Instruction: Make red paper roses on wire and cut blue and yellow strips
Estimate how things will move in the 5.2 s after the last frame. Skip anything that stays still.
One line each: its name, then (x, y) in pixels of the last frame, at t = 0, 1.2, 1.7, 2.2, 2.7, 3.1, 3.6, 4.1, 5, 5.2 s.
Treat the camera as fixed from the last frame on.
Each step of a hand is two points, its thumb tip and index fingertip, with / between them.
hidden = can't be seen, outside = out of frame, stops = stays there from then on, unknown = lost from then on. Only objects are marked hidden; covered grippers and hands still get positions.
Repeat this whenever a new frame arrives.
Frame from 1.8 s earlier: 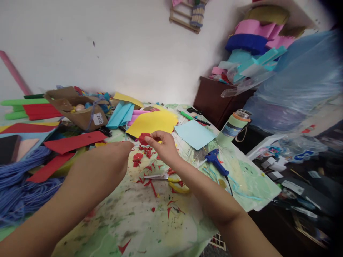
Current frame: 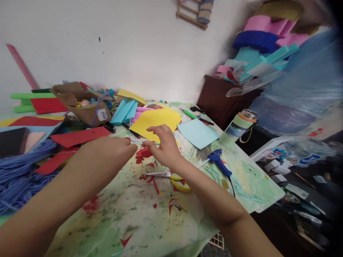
thin wire stem: hidden (158, 80) (157, 67) (159, 67) (153, 68) (152, 74) (163, 75) (170, 80) (176, 81) (174, 82)
right hand: (144, 142)/(144, 136) (150, 130)/(151, 133) (150, 131)/(150, 134) (148, 132)/(148, 135) (147, 134)/(147, 136) (148, 133)/(148, 134) (150, 132)/(150, 135) (148, 133)/(148, 135) stops

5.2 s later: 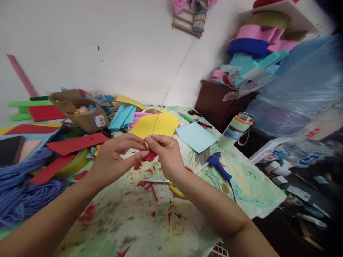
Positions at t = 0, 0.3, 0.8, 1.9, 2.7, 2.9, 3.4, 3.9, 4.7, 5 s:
thin wire stem: (169, 89) (166, 92) (150, 115) (87, 75) (93, 78) (90, 79) (94, 86) (98, 92) (111, 111) (137, 140)
red paper flower: hidden hidden hidden (123, 165) (124, 168) (124, 169) (126, 166) (130, 162) (133, 158) hidden
left hand: (149, 151)/(148, 151) (153, 151)/(148, 153) (141, 140)/(139, 137) (124, 127)/(122, 130) (127, 129)/(124, 132) (125, 128)/(122, 130) (124, 125)/(121, 130) (123, 126)/(121, 128) (122, 127)/(121, 128) (119, 128)/(116, 129)
right hand: (144, 140)/(144, 141) (145, 140)/(145, 142) (137, 146)/(141, 144) (126, 165)/(123, 168) (129, 164)/(124, 171) (124, 170)/(123, 171) (121, 172)/(118, 170) (121, 172)/(124, 166) (133, 153)/(132, 158) (151, 139)/(151, 145)

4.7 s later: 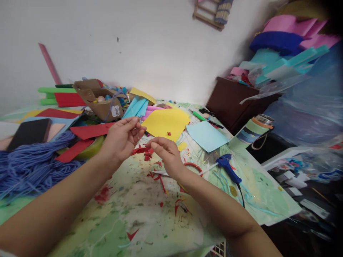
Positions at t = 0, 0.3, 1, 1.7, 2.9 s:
thin wire stem: (130, 101) (152, 132) (184, 98) (218, 99) (190, 142)
red paper flower: (148, 148) hidden hidden hidden (233, 157)
red paper petal layer: hidden hidden hidden (148, 152) (146, 130)
left hand: (139, 118)/(138, 119) (135, 119)/(133, 119) (170, 143)/(166, 144) (149, 147)/(147, 147) (147, 132)/(146, 133)
right hand: (149, 143)/(147, 148) (167, 132)/(166, 138) (178, 120)/(172, 130) (207, 107)/(194, 110) (178, 144)/(175, 149)

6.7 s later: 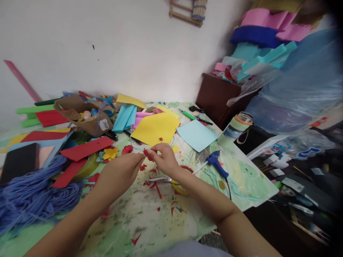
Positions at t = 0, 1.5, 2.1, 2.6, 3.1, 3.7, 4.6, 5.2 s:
thin wire stem: (144, 154) (152, 162) (154, 156) (155, 165) (121, 165) (132, 168) (160, 152) (163, 152)
red paper petal layer: (148, 154) (151, 158) (143, 154) (148, 159) (94, 117) (130, 134) hidden hidden
red paper petal layer: (127, 150) (127, 150) (127, 150) (127, 150) (127, 150) (127, 150) (128, 150) (133, 154)
left hand: (142, 159)/(142, 161) (147, 164)/(145, 163) (141, 158)/(141, 157) (145, 164)/(147, 163) (102, 124)/(96, 124) (135, 135)/(133, 136) (127, 149)/(123, 149) (132, 157)/(129, 157)
right hand: (147, 149)/(148, 156) (153, 159)/(156, 168) (157, 157)/(155, 162) (152, 165)/(151, 168) (131, 178)/(126, 185) (126, 188)/(133, 192) (145, 165)/(146, 171) (148, 163)/(148, 168)

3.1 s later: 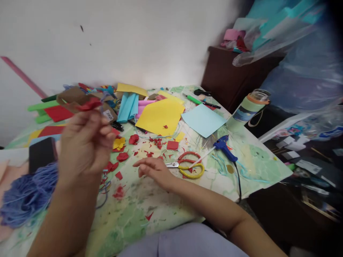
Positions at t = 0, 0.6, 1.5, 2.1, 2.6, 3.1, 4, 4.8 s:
thin wire stem: (126, 153) (138, 155) (165, 140) (168, 139) (175, 133) (190, 129) (197, 131) (199, 133)
red paper flower: hidden hidden (184, 114) (187, 114) (199, 112) (222, 111) (240, 124) (241, 129)
red paper petal layer: (89, 105) (132, 123) hidden hidden hidden hidden hidden hidden
red paper petal layer: (133, 139) (133, 139) (134, 139) (139, 143) (139, 143) (145, 155) stops
left hand: (100, 113)/(93, 113) (138, 124)/(136, 125) (133, 138)/(130, 139) (139, 145)/(136, 145) (138, 145)/(135, 147) (142, 153)/(141, 152) (133, 152)/(131, 155) (133, 148)/(129, 152)
right hand: (138, 165)/(134, 172) (135, 174)/(142, 177) (151, 153)/(152, 158) (153, 150)/(154, 156) (160, 144)/(160, 150) (169, 138)/(167, 143) (173, 138)/(170, 142) (168, 142)/(165, 145)

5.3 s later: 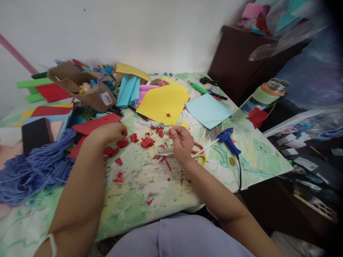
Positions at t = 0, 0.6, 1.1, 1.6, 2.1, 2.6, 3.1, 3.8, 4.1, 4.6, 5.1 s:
thin wire stem: (206, 121) (206, 121) (204, 120) (215, 126) (217, 129) (218, 130) (215, 130) (191, 129) (184, 115) (195, 117) (205, 109)
red paper flower: (257, 117) (255, 113) (250, 110) (271, 127) (276, 136) (277, 140) (271, 137) (221, 123) (214, 100) (229, 99) (214, 103)
red paper petal layer: (133, 138) (133, 138) (133, 138) (151, 134) (149, 135) (149, 134) (149, 134) (166, 127) (167, 121) (177, 128) (202, 112)
right hand: (172, 130)/(168, 133) (172, 130)/(168, 134) (170, 130)/(167, 134) (176, 128)/(172, 132) (176, 128)/(172, 131) (175, 129)/(171, 133) (174, 130)/(169, 134) (171, 127)/(170, 130) (177, 125)/(175, 121) (167, 129)/(163, 135) (193, 112)/(192, 115)

